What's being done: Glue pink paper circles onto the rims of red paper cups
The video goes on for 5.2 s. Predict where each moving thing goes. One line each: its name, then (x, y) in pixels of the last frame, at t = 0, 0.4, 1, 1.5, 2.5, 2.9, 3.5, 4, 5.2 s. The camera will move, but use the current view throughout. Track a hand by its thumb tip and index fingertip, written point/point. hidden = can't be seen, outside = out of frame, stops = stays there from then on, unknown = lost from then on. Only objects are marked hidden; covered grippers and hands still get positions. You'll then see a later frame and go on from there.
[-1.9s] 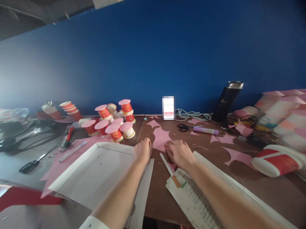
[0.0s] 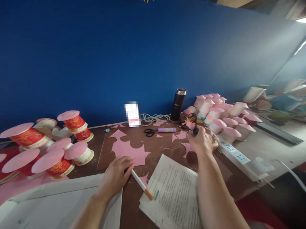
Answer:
stack of red paper cups: hidden hidden (204, 137) (187, 127) (140, 150) (138, 148) (136, 149) (143, 144) (180, 128)
single red paper cup: hidden hidden hidden hidden hidden hidden hidden (129, 151) (134, 147)
left hand: (133, 165)/(136, 163) (134, 167)/(136, 163) (135, 168)/(136, 163) (135, 169)/(137, 163) (131, 162)/(132, 160) (133, 164)/(134, 164) (131, 164)/(131, 165) (129, 166)/(129, 167) (132, 161)/(134, 156)
right hand: (192, 133)/(199, 127) (185, 135)/(195, 126) (189, 135)/(196, 129) (179, 132)/(188, 120) (146, 144)/(147, 138) (136, 154)/(140, 144) (134, 162)/(147, 135) (141, 157)/(147, 133) (134, 159)/(136, 147)

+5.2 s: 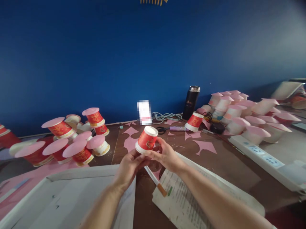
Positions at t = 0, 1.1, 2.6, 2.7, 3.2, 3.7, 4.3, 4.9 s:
single red paper cup: (147, 140) (160, 134) (137, 146) (137, 146) (139, 149) (139, 149) (142, 151) (143, 152)
white pen with orange end: (153, 178) (153, 178) (153, 178) (152, 175) (153, 176) (155, 171) (165, 140) (162, 140)
orange pen cap: (162, 190) (162, 190) (162, 190) (163, 191) (163, 192) (172, 186) (171, 156) (164, 155)
left hand: (145, 153)/(147, 150) (138, 164)/(143, 159) (141, 146)/(133, 134) (142, 147)/(133, 135) (142, 149)/(136, 139) (143, 150)/(136, 139) (145, 152)/(139, 141) (143, 149)/(136, 137)
right hand: (148, 151)/(149, 141) (156, 139)/(158, 136) (150, 174)/(163, 171) (151, 184)/(163, 176) (151, 189)/(162, 179) (159, 178)/(167, 179) (165, 139)/(168, 147) (162, 140)/(164, 146)

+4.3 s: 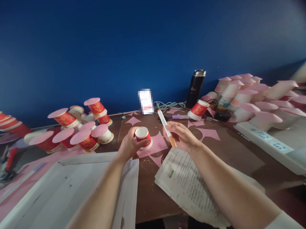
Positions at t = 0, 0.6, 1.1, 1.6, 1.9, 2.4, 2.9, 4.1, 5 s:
white pen with orange end: (166, 127) (164, 127) (165, 127) (164, 123) (171, 119) (165, 129) (159, 136) (156, 144) (163, 134)
orange pen cap: (173, 142) (165, 141) (150, 138) (150, 134) (124, 125) hidden hidden hidden hidden
left hand: (147, 139)/(141, 129) (145, 136)/(138, 125) (153, 142)/(149, 140) (149, 136)/(144, 140) (125, 128)/(123, 133) (129, 130)/(125, 125) (146, 138)/(147, 129) stops
right hand: (166, 125)/(169, 133) (163, 126)/(165, 133) (159, 131)/(155, 132) (164, 120)/(162, 124) (169, 117)/(167, 120) (158, 130)/(156, 133) (150, 142)/(149, 145) (150, 149)/(150, 152) (156, 139)/(161, 143)

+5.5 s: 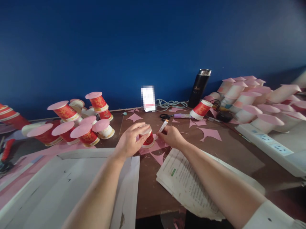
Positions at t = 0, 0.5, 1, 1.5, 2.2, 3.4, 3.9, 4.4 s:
single red paper cup: (148, 137) (148, 137) (146, 138) (146, 139) (144, 138) (141, 133) (146, 136) (149, 137)
white pen with orange end: (163, 127) (160, 123) (158, 122) (160, 123) (153, 119) hidden (154, 107) (153, 151)
right hand: (158, 133)/(159, 135) (156, 129)/(158, 133) (154, 127)/(156, 131) (153, 126)/(155, 130) (147, 126)/(151, 127) (140, 133)/(141, 130) (147, 110)/(148, 112) (148, 155)/(141, 154)

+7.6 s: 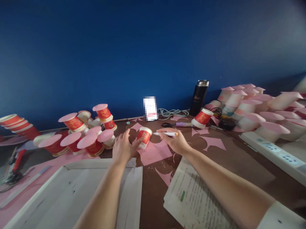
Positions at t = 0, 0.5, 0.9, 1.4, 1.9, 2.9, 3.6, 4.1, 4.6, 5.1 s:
single red paper cup: (144, 137) (145, 133) (130, 128) (132, 131) (132, 131) (132, 131) (127, 119) (160, 131) (159, 137) (156, 129)
white pen with orange end: (166, 134) (167, 134) (166, 134) (165, 136) (165, 136) (150, 119) (152, 119) (159, 123) (166, 127) (174, 132)
orange pen cap: hidden hidden hidden hidden (124, 140) hidden hidden (137, 129) stops
left hand: (140, 138)/(129, 129) (144, 141)/(136, 133) (131, 135)/(120, 126) (127, 144)/(127, 145) (122, 142)/(123, 142) (142, 141)/(143, 137) (141, 140)/(143, 140) (154, 142)/(157, 141) (146, 140)/(146, 141) (157, 141)/(158, 139)
right hand: (160, 133)/(157, 133) (161, 133)/(157, 132) (160, 133)/(157, 133) (159, 135)/(156, 134) (159, 135)/(156, 135) (145, 117)/(142, 116) (143, 119)/(144, 117) (164, 135)/(167, 133) unknown

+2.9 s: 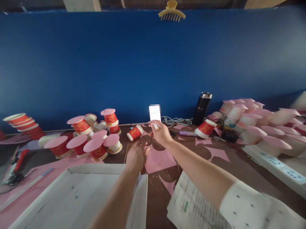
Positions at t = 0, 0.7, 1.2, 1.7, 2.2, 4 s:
single red paper cup: (135, 133) (136, 125) (167, 139) (166, 145) (163, 136) (162, 138)
white pen with orange end: (156, 127) (158, 126) (165, 131) (172, 135) (180, 141) (181, 143)
left hand: (147, 148)/(147, 143) (146, 147)/(147, 147) (160, 150)/(162, 149) (153, 147)/(153, 148) (163, 149)/(163, 146) (164, 150)/(165, 152)
right hand: (151, 125)/(148, 123) (149, 126)/(151, 124) (170, 143)/(172, 141) unknown

